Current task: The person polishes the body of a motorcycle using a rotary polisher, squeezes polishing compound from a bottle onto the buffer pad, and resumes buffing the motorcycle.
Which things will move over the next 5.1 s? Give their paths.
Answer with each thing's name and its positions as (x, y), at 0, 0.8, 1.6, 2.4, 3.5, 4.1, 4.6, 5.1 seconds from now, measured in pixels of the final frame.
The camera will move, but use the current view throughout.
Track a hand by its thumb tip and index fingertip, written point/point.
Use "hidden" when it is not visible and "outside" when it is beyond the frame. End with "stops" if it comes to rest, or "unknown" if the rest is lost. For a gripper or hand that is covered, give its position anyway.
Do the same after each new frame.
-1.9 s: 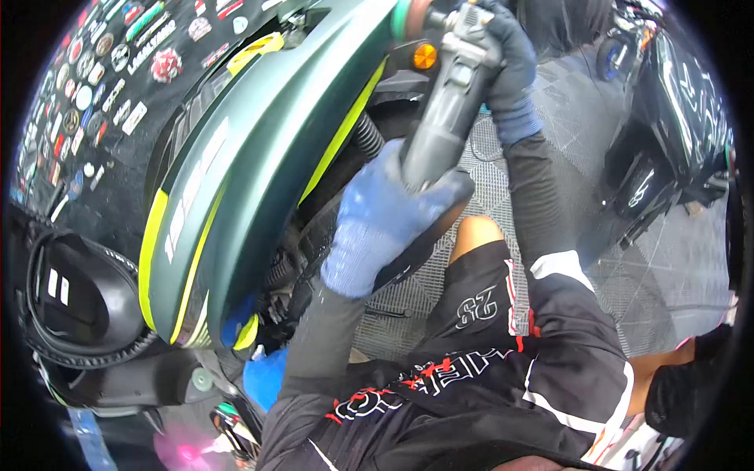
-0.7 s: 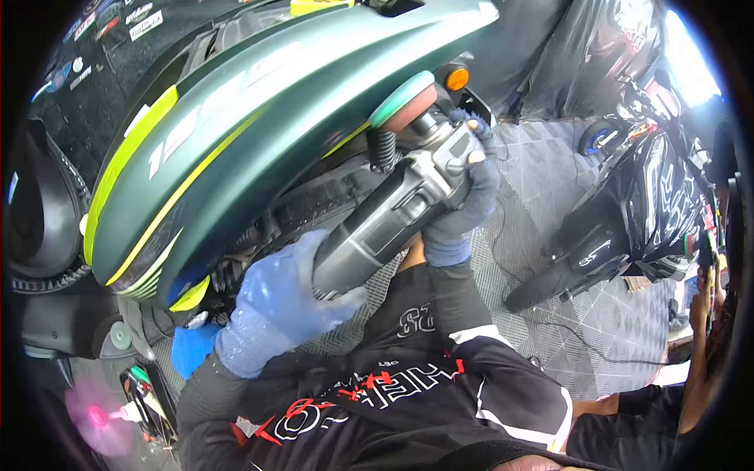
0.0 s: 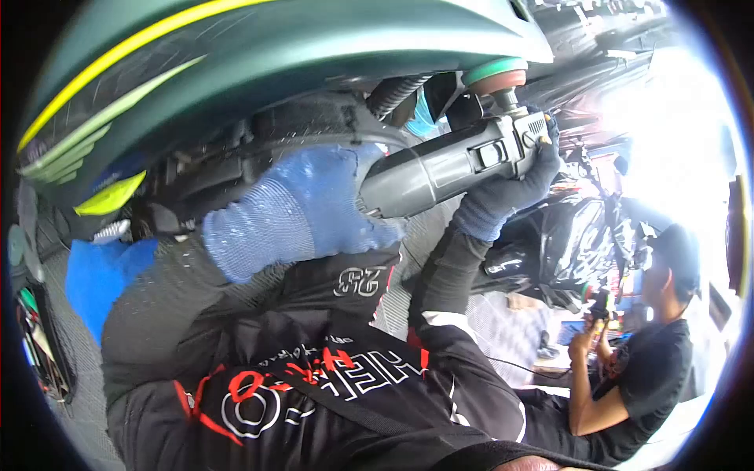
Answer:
rotary polisher with green pad: (471, 157) (237, 248) (460, 142) (259, 236) (310, 207) (285, 196) (260, 220) (329, 188)
left hand: (399, 223)/(381, 152) (172, 343)/(150, 259) (360, 208)/(352, 132) (196, 331)/(162, 249) (249, 295)/(233, 218) (212, 289)/(188, 223) (205, 333)/(172, 269) (275, 316)/(229, 253)
right hand: (548, 144)/(544, 119) (330, 205)/(356, 152) (532, 147)/(530, 119) (339, 223)/(352, 161) (376, 206)/(399, 155) (357, 186)/(362, 141) (339, 194)/(345, 150) (394, 168)/(394, 131)

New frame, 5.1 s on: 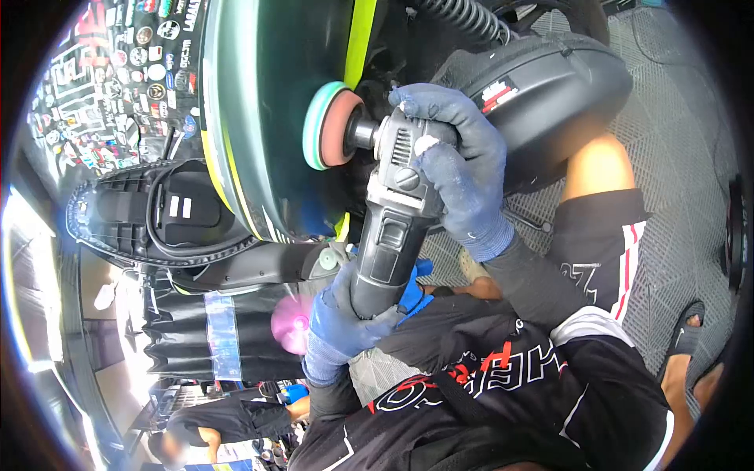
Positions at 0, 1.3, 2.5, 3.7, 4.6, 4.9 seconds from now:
rotary polisher with green pad: (397, 200) (414, 127) (415, 114) (384, 215) (412, 113) (431, 56)
left hand: (402, 308)/(373, 262) (403, 257)/(367, 205) (427, 249)/(387, 199) (385, 295)/(360, 247) (418, 247)/(384, 196) (436, 220)/(398, 165)
right hand: (429, 147)/(407, 103) (463, 41)/outside (465, 31)/outside (407, 169)/(392, 132) (453, 30)/outside outside

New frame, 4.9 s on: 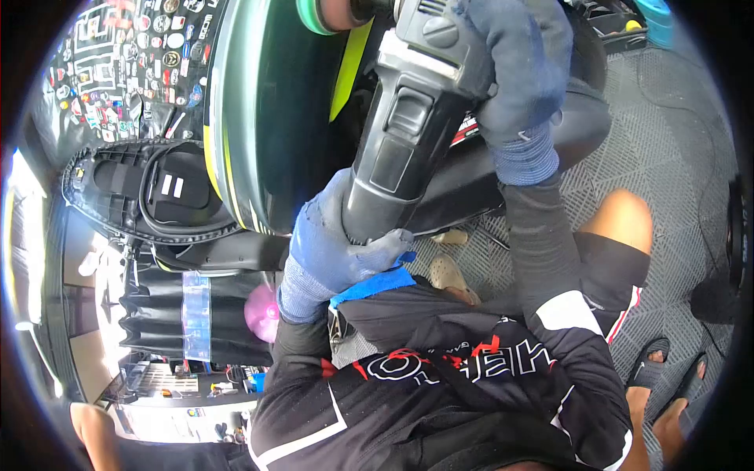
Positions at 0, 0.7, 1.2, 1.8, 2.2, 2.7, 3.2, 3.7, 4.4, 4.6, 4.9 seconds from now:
rotary polisher with green pad: (415, 94) (356, 224) (357, 219) (407, 71) (367, 207) (336, 307) (280, 359) (351, 337) (351, 319) (353, 319) (360, 313)
beige squeeze bottle of polishing compound: (451, 237) (451, 237) (451, 237) (451, 237) (451, 237) (451, 237) (451, 237) (451, 237) (370, 314) (269, 292) (278, 303)
left hand: (403, 233)/(378, 181) (356, 297)/(334, 252) (360, 295)/(345, 247) (409, 218)/(405, 155) (389, 248)/(401, 208) (374, 344)/(388, 295) (293, 378)/(291, 345) (365, 346)/(336, 324) (363, 332)/(345, 312) (367, 331)/(343, 303) (365, 328)/(343, 304)
right hand: outside (379, 186)/(368, 155) (374, 187)/(370, 157) outside (353, 174)/(337, 120) (291, 318)/(297, 284) (347, 313)/(348, 299) (440, 275)/(445, 271) (407, 321)/(425, 300) (338, 361)/(299, 293) (269, 315)/(270, 258)

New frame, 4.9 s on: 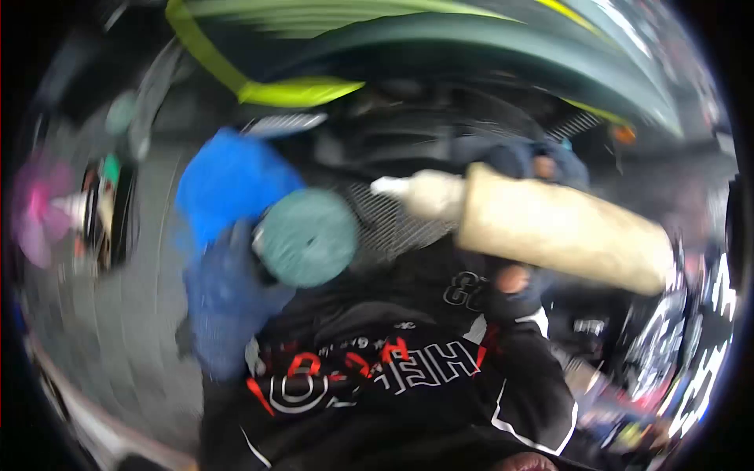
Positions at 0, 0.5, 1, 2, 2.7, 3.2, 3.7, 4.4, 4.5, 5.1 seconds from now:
rotary polisher with green pad: (283, 245) (275, 241) (272, 241) (273, 241) (267, 237) (252, 233) (228, 248) (241, 236) (240, 234) (197, 342)
beige squeeze bottle of polishing compound: (542, 226) (362, 242) (396, 156) (400, 320) (424, 312) (367, 291) (395, 215) (372, 189) (373, 188) (389, 195)
left hand: (283, 272)/(251, 222) (275, 268)/(238, 218) (271, 266)/(235, 223) (273, 272)/(241, 221) (274, 265)/(240, 219) (263, 273)/(240, 229) (250, 289)/(211, 225) (264, 281)/(236, 228) (263, 282)/(237, 231) (197, 356)/(186, 280)
right hand: (513, 245)/(500, 117) (285, 306)/(320, 297) (347, 246)/(311, 209) (305, 277)/(319, 265) (399, 318)/(396, 306) (381, 293)/(347, 300) (397, 233)/(407, 231) (366, 179)/(357, 181) (376, 176)/(365, 178) (342, 264)/(340, 232)

